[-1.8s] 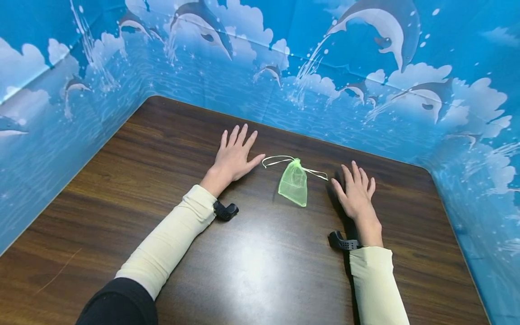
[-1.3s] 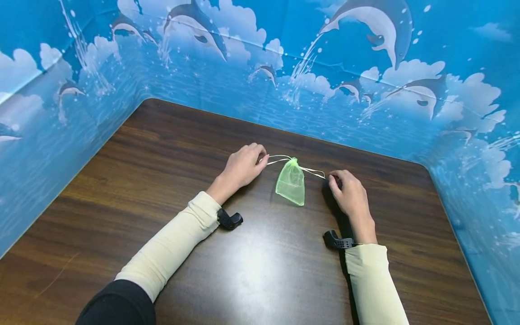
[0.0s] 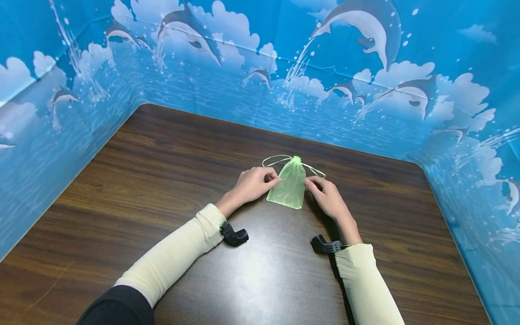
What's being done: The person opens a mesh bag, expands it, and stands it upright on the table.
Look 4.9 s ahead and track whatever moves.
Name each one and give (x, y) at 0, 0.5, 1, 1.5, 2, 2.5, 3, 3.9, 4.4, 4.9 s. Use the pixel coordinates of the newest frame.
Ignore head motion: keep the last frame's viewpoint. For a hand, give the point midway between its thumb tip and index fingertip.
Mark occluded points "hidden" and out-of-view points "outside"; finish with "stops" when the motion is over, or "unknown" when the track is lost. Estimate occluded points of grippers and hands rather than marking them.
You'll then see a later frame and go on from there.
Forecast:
green mesh drawstring bag: (289, 184) (288, 189) (288, 195) (287, 196) (287, 196) (287, 197) (287, 197) (286, 200) stops

